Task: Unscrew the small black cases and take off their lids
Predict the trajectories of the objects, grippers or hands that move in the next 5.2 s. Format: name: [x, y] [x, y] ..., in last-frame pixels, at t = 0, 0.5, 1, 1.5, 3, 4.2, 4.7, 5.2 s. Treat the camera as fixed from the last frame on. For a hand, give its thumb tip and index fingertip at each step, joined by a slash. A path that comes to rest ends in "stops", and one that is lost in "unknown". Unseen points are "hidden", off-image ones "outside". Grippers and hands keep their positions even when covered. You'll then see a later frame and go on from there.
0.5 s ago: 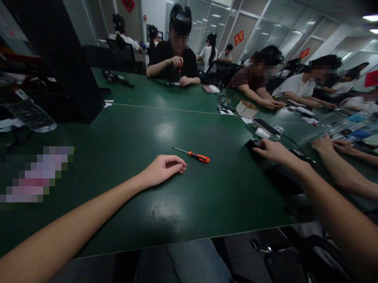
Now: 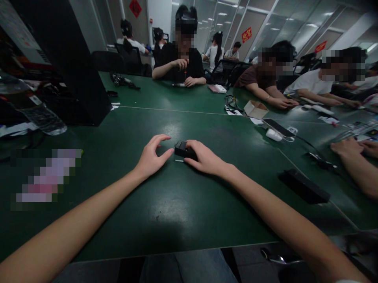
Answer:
orange and black screwdriver: [180, 161] [214, 181] [205, 139] [204, 141] [206, 138] [202, 147] [197, 153] [196, 153]
black case with green circuit board: [185, 152] [184, 170] stops
flat black case lid: [185, 148] [183, 166] stops
left hand: [173, 150]/[172, 139] [188, 171]/[189, 162] [188, 172]/[190, 163] [189, 173]/[191, 163] [189, 172]/[191, 163] [188, 176]/[188, 163] stops
right hand: [186, 159]/[185, 149] [218, 183]/[219, 180] [201, 133]/[208, 131] [199, 136]/[204, 134] [200, 126]/[209, 128] [202, 142]/[199, 143] [198, 147]/[195, 148] [194, 148]/[192, 150]

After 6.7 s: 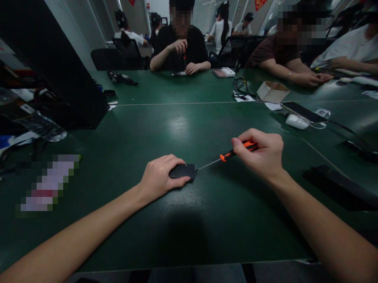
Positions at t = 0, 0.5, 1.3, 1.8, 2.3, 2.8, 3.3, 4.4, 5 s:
orange and black screwdriver: [229, 155] [230, 154] [218, 161] [216, 159] [204, 165] [197, 166] [208, 162] [193, 166] [203, 159]
black case with green circuit board: [183, 174] [183, 174] [183, 176] [183, 176] [180, 174] [176, 175] [176, 175] [174, 176] [174, 178]
left hand: [189, 177]/[184, 166] [189, 177]/[184, 165] [193, 183]/[183, 168] [192, 184]/[185, 168] [190, 181]/[186, 165] [177, 183]/[178, 163] [178, 180]/[178, 163] [179, 181]/[178, 163] [180, 176]/[178, 162]
right hand: [230, 141]/[236, 150] [234, 139]/[239, 148] [218, 148]/[225, 154] [215, 145]/[226, 157] [203, 170]/[207, 164] [199, 171]/[200, 165] [208, 166]/[208, 160] [197, 170]/[193, 165] [204, 162]/[201, 159]

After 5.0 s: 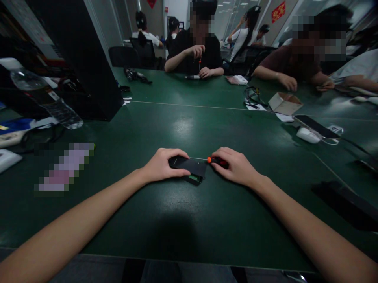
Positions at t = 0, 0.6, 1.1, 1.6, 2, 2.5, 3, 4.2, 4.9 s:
black case with green circuit board: [188, 174] [185, 171] [194, 176] [298, 151] [307, 160] stops
flat black case lid: [188, 166] [177, 142] [176, 142] [187, 151] [195, 159] [200, 175] [321, 145] [308, 150] [304, 150]
left hand: [190, 174]/[189, 161] [173, 133]/[177, 151] [174, 135]/[178, 143] [184, 150]/[185, 147] [193, 165]/[192, 157] [197, 177]/[200, 175] [195, 170]/[196, 162] [193, 170]/[196, 170] [193, 170]/[196, 171]
right hand: [213, 164]/[210, 161] [199, 176]/[198, 158] [201, 180]/[194, 165] [292, 152]/[309, 152] [257, 138]/[254, 136] [203, 186]/[201, 180] [308, 145]/[315, 144] [304, 152]/[305, 153] [310, 149]/[297, 144]

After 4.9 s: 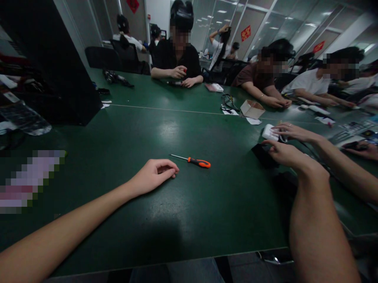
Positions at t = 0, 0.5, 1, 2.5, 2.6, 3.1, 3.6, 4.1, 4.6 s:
orange and black screwdriver: [194, 161] [194, 161] [194, 161] [188, 142] [189, 142] [187, 144] [189, 146] [190, 148] [182, 154]
small black case: [285, 186] [285, 186] [290, 195] [171, 172] stops
left hand: [175, 172]/[178, 173] [176, 172]/[179, 174] [176, 173]/[179, 174] [182, 177]/[181, 166] [182, 177]/[181, 166] [181, 176]/[182, 165] [181, 178]/[181, 165] [180, 179]/[179, 162] [177, 179]/[178, 167]
right hand: [271, 148]/[262, 144] [271, 150]/[259, 145] [282, 185]/[282, 182] [187, 134]/[193, 132] [187, 133]/[193, 132] [186, 137]/[191, 135] [196, 146]/[191, 143] [194, 151]/[185, 145] [188, 154]/[184, 157]

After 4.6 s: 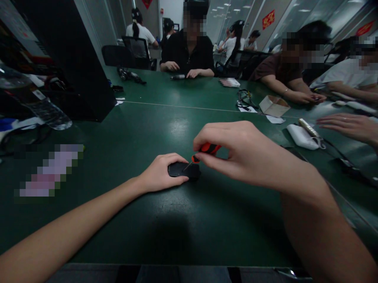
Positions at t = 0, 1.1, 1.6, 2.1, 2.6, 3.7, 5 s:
orange and black screwdriver: [198, 155] [193, 161] [190, 159] [189, 157] [189, 155] [237, 164] [209, 166]
left hand: [187, 178]/[189, 167] [188, 179]/[191, 165] [183, 173]/[189, 173] [184, 170]/[186, 171] [184, 170]/[186, 170] [194, 177]/[190, 166] [187, 178]/[187, 164]
right hand: [203, 155]/[198, 158] [197, 161]/[194, 167] [196, 161]/[177, 160] [198, 158]/[188, 161] [200, 160]/[190, 164] [241, 154]/[244, 163] [209, 170]/[209, 166]

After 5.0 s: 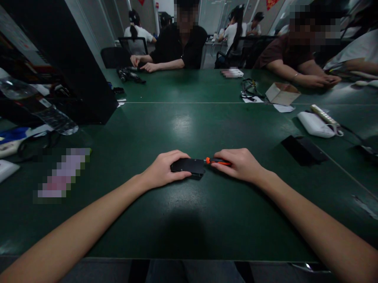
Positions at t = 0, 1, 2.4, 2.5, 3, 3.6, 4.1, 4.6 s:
orange and black screwdriver: [213, 161] [205, 161] [210, 164] [209, 164] [210, 165] [216, 158] [209, 160] hidden
right hand: [213, 165]/[213, 161] [204, 166]/[201, 162] [213, 168]/[205, 163] [213, 168]/[205, 163] [213, 169]/[206, 165] [218, 162]/[212, 158] [210, 167]/[203, 159] [205, 179]/[198, 162]

